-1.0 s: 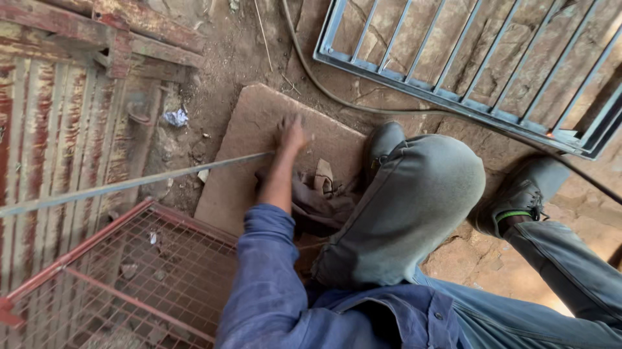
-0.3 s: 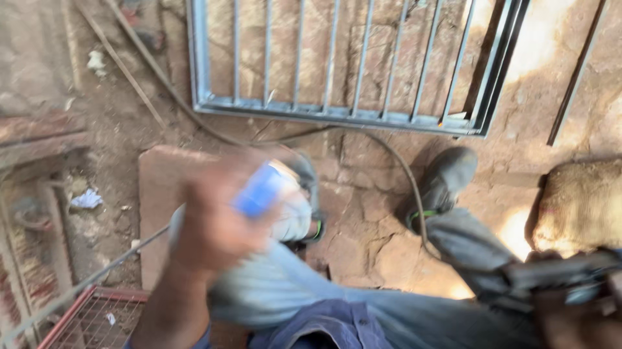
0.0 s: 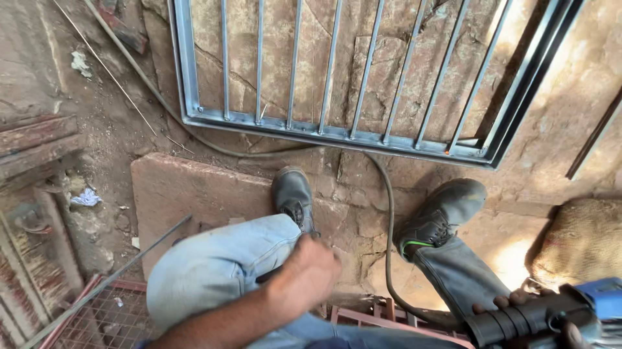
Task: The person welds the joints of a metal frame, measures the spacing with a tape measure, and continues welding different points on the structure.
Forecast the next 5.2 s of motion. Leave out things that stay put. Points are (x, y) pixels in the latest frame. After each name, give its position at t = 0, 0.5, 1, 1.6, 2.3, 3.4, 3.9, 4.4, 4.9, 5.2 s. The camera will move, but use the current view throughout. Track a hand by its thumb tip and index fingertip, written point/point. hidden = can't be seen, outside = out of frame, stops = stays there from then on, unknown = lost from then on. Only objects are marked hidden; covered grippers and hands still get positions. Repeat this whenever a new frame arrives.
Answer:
blue and black electrode holder with welding rod: (554, 312) (472, 221) outside hidden hidden hidden hidden hidden hidden hidden
small blue tape measure: (273, 302) outside outside hidden hidden hidden hidden hidden hidden hidden
black welding cable: (391, 213) (393, 189) (375, 290) outside hidden hidden hidden hidden hidden hidden
left hand: (331, 271)/(324, 264) (348, 301)/(343, 286) outside outside outside unknown
right hand: (563, 314)/(516, 289) (471, 223)/(447, 218) outside unknown

